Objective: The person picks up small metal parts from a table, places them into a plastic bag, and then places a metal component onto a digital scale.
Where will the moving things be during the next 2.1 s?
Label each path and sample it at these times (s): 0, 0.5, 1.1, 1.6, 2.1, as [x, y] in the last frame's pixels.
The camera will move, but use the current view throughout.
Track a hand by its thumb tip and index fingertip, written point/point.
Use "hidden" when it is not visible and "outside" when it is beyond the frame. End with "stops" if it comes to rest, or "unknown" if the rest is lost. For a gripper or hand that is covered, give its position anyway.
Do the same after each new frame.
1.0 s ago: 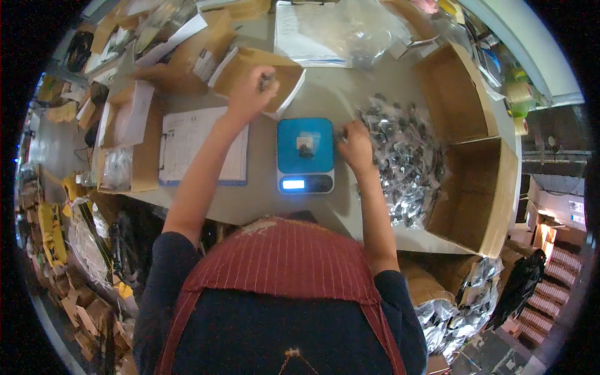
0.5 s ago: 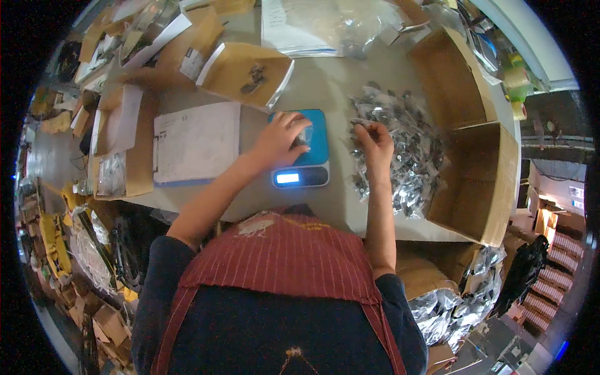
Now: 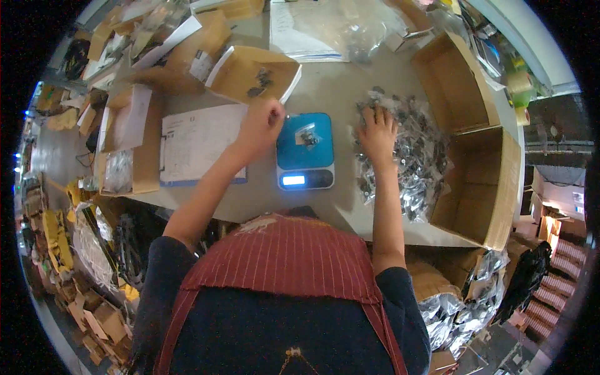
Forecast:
small bag of metal parts with white label: [275, 116] [287, 146] [300, 143] [299, 130] [300, 130]
small clear bag of metal parts: [307, 137] [307, 137] [305, 124] [278, 96] [264, 79]
left hand: [280, 118]/[282, 115] [299, 135]/[304, 121] [306, 131]/[302, 119] [284, 108]/[287, 95] [301, 137]/[293, 122]

